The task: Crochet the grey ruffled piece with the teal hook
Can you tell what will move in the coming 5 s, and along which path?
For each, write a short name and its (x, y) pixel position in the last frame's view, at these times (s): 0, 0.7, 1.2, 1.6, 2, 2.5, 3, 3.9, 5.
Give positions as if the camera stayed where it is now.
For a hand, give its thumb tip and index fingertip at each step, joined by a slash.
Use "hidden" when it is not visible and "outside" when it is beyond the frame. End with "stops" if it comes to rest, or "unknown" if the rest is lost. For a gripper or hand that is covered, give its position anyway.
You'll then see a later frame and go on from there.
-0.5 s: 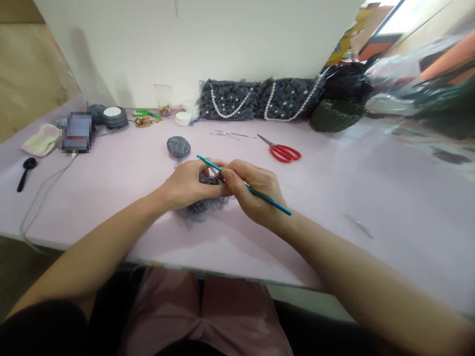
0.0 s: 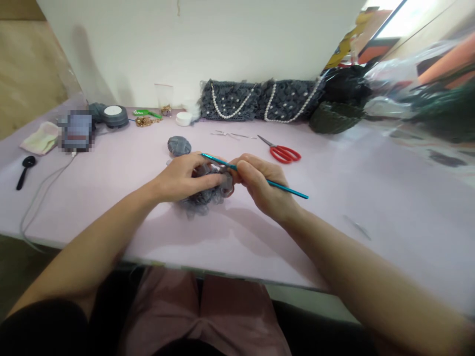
teal crochet hook: (254, 176) (257, 179) (263, 176) (267, 181) (249, 192) (241, 190) (257, 188) (253, 183) (238, 189)
grey ruffled crochet piece: (206, 190) (207, 189) (210, 179) (206, 170) (200, 160) (203, 191) (194, 180) (202, 184) (191, 185)
left hand: (224, 176)/(223, 176) (223, 170)/(225, 144) (217, 180)/(217, 137) (208, 173)/(211, 131) (212, 173)/(224, 133) (221, 176)/(222, 151) (204, 173)/(213, 147) (214, 158)/(216, 145) (212, 170)/(215, 148)
right hand: (234, 160)/(235, 185) (241, 166)/(230, 184) (240, 162)/(228, 181) (241, 168)/(226, 181) (229, 176)/(227, 187) (228, 182)/(227, 188) (234, 178)/(214, 177) (227, 168)/(231, 189) (224, 181)/(229, 189)

